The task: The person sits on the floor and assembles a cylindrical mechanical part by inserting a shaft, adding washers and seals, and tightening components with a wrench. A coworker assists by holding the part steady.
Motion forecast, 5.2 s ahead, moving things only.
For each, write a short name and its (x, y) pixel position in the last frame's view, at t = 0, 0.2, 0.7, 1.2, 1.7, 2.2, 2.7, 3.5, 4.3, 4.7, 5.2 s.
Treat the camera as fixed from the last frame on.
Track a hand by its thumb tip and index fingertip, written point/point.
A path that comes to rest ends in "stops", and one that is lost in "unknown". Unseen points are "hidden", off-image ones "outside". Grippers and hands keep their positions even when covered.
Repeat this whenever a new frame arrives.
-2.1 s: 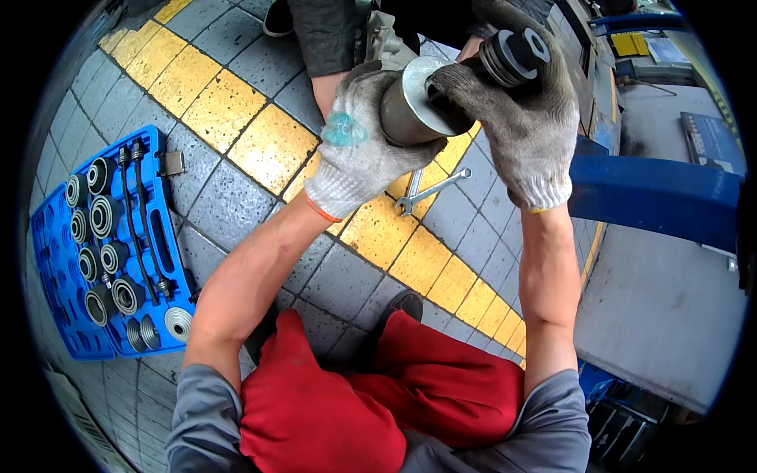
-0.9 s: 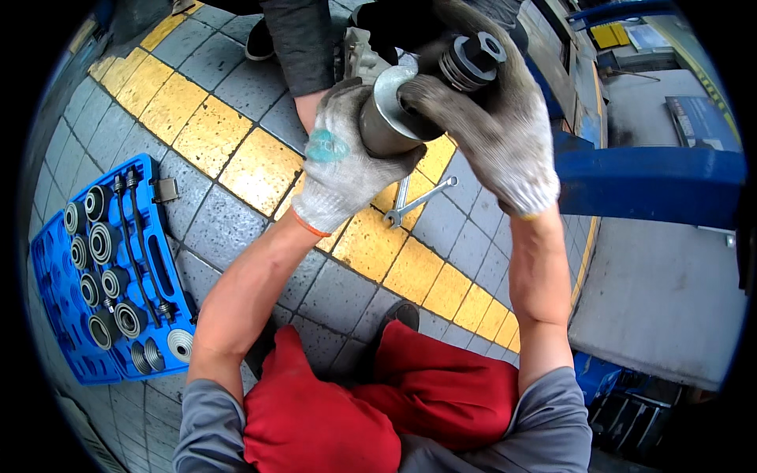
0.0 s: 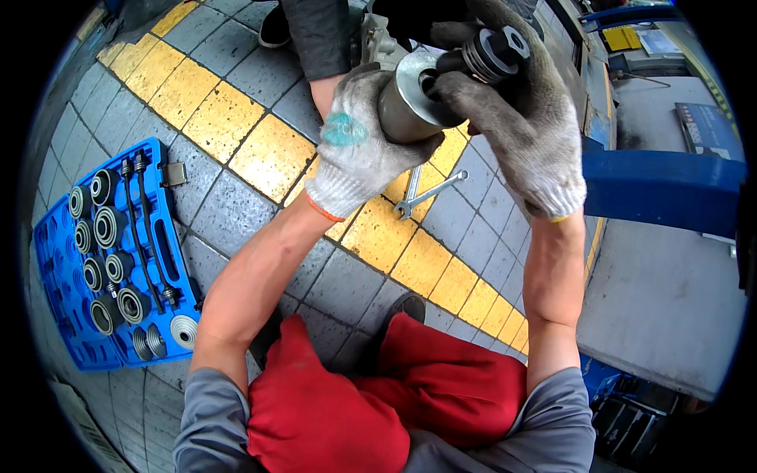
metal press sleeve with silver end plate: (409, 103) (413, 101) (408, 95) (411, 98) (408, 96) (413, 100) (416, 102) (415, 99) (407, 103) (379, 110) (400, 123)
threaded rod with black nut and bearing: (496, 53) (499, 53) (491, 39) (492, 43) (482, 53) (490, 60) (496, 59) (487, 53) (479, 71) (455, 87) (473, 88)
left hand: (435, 135)/(407, 64) (434, 134)/(403, 70) (434, 129)/(402, 64) (437, 132)/(409, 66) (435, 135)/(400, 69) (437, 138)/(406, 70) (439, 133)/(412, 67) (437, 134)/(406, 69) (431, 148)/(403, 74) (415, 154)/(392, 83) (434, 149)/(415, 83)
right hand: (440, 82)/(472, 9) (442, 72)/(478, 2) (452, 68)/(482, 4) (452, 71)/(481, 5) (450, 64)/(473, 3) (452, 77)/(474, 7) (445, 67)/(481, 11) (436, 82)/(461, 20) (444, 105)/(464, 24) (435, 121)/(452, 59) (475, 106)/(466, 37)

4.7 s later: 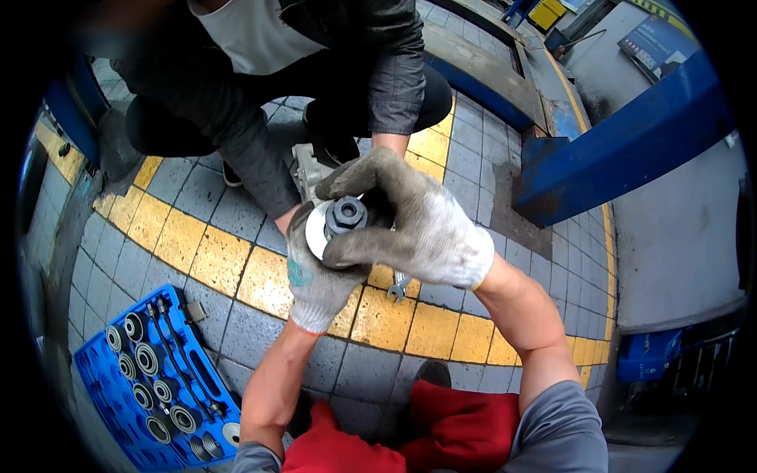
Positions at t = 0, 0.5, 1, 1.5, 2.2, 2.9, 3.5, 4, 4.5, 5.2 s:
metal press sleeve with silver end plate: (324, 233) (339, 242) (364, 224) (375, 221) (375, 220) (360, 214) (407, 188) (361, 215) (370, 220) (369, 222)
threaded rod with black nut and bearing: (347, 216) (336, 235) (363, 211) (419, 180) (418, 179) (374, 192) (360, 201) (347, 209) (357, 223) (355, 224)
left hand: (368, 256)/(324, 209) (376, 250)/(335, 207) (384, 246)/(342, 202) (390, 247)/(336, 203) (393, 250)/(340, 204) (385, 241)/(337, 200) (409, 225)/(366, 185) (380, 242)/(336, 204) (389, 246)/(352, 205) (387, 247)/(346, 203)
right hand: (338, 254)/(338, 190) (347, 243)/(313, 199) (385, 195)/(362, 162) (390, 170)/(338, 119) (407, 173)/(372, 116) (401, 159)/(357, 131) unknown

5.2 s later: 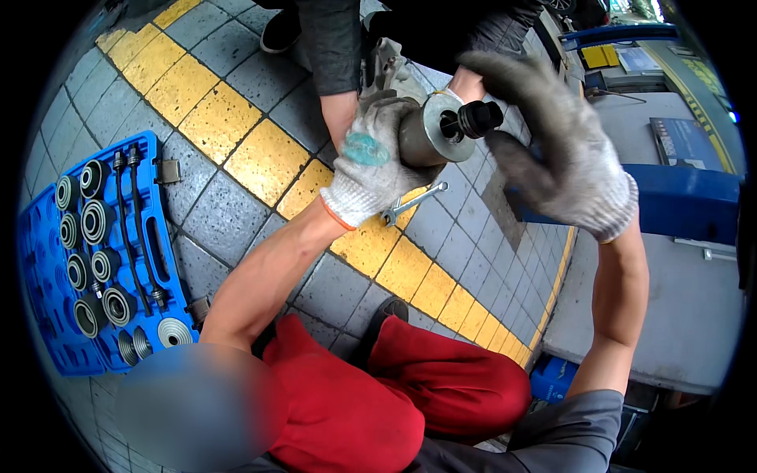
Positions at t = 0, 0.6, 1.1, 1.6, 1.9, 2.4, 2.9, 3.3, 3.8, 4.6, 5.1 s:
threaded rod with black nut and bearing: (479, 118) (480, 122) (481, 121) (481, 121) (478, 121) (477, 120) (473, 122) (473, 124) (474, 126) (467, 122) (464, 130)
right hand: (502, 108)/(482, 58) (515, 102)/(496, 50) (521, 103)/(505, 49) (528, 90)/(514, 45) (508, 98)/(496, 56) (502, 102)/(490, 49) (498, 101)/(483, 53) (504, 98)/(496, 57) (499, 93)/(494, 54) (594, 117)/(568, 104) (581, 99)/(548, 87)

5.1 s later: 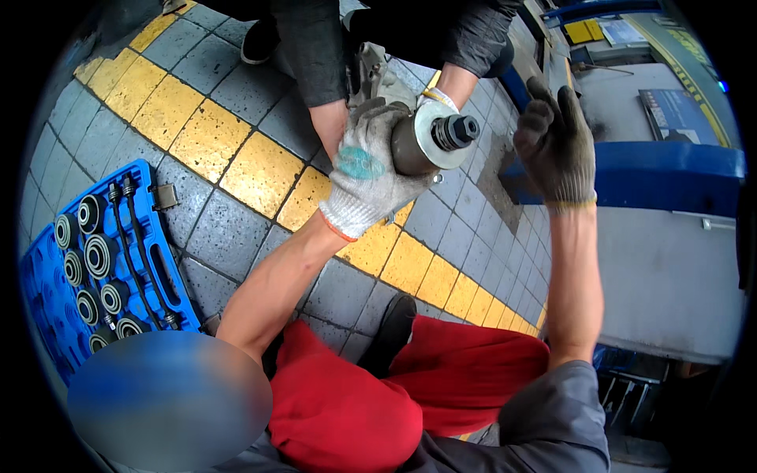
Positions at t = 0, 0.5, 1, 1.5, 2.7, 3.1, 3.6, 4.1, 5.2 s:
right hand: (569, 93)/(536, 83) (481, 135)/(478, 107) (480, 138)/(446, 85) (479, 129)/(458, 74) (467, 133)/(457, 87) (462, 129)/(461, 96) (470, 143)/(468, 113) (467, 133)/(464, 105) (452, 129)/(447, 93)

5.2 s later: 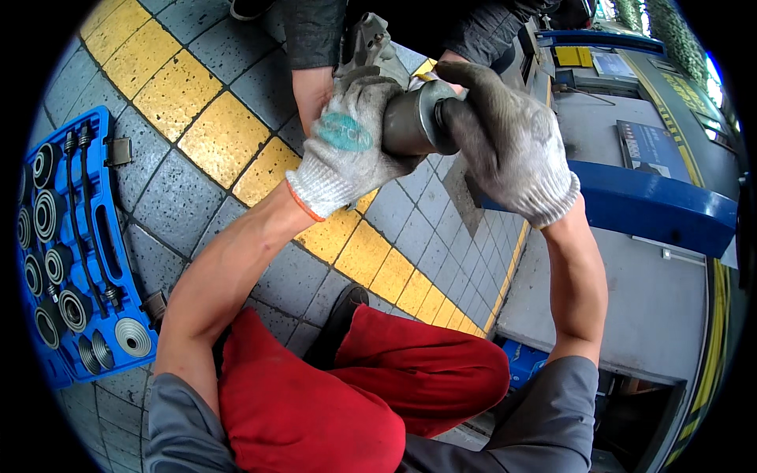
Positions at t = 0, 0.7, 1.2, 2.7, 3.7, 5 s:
metal press sleeve with silver end plate: (415, 121) (417, 121) (417, 121) (416, 122) (408, 109) (311, 54)
threaded rod with black nut and bearing: (445, 115) (448, 114) (445, 115) (464, 110) (454, 101) hidden
left hand: (410, 157)/(398, 85) (417, 158)/(403, 83) (419, 159)/(404, 83) (347, 206)/(323, 168) (373, 156)/(350, 84) (328, 89)/(291, 41)
right hand: (451, 111)/(453, 72) (463, 119)/(458, 72) (452, 111)/(445, 65) (469, 107)/(462, 78) (467, 103)/(453, 72) (337, 163)/(343, 132)

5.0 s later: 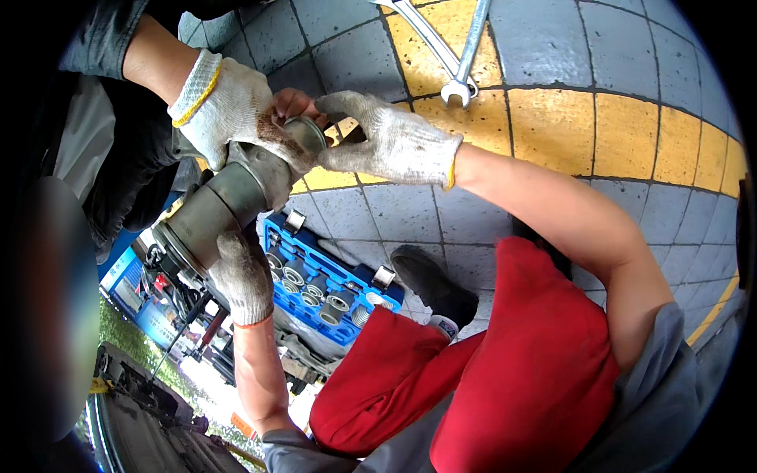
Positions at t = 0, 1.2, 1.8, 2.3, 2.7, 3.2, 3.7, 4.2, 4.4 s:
metal press sleeve with silver end plate: (203, 225) (204, 230) (184, 220) (173, 228) (175, 219) (149, 208) stops
threaded rod with black nut and bearing: hidden (172, 262) (145, 246) hidden hidden hidden hidden hidden hidden
small metal press cup with end plate: (302, 140) (286, 142) (272, 132) (264, 131) (265, 125) (254, 129) (247, 135) stops
left hand: (217, 232)/(207, 199) (187, 265)/(164, 222) (147, 251)/(150, 218) (133, 258)/(137, 226) (134, 249)/(139, 213) (113, 217)/(122, 190) (116, 220)/(123, 189) (152, 201)/(122, 191) (143, 207)/(130, 198)
right hand: (324, 163)/(319, 101) (300, 152)/(274, 163) (270, 131)/(242, 145) (262, 132)/(239, 145) (260, 129)/(240, 138) (283, 130)/(264, 133) (276, 108)/(256, 119) (265, 121)/(245, 116) (263, 139)/(248, 122)

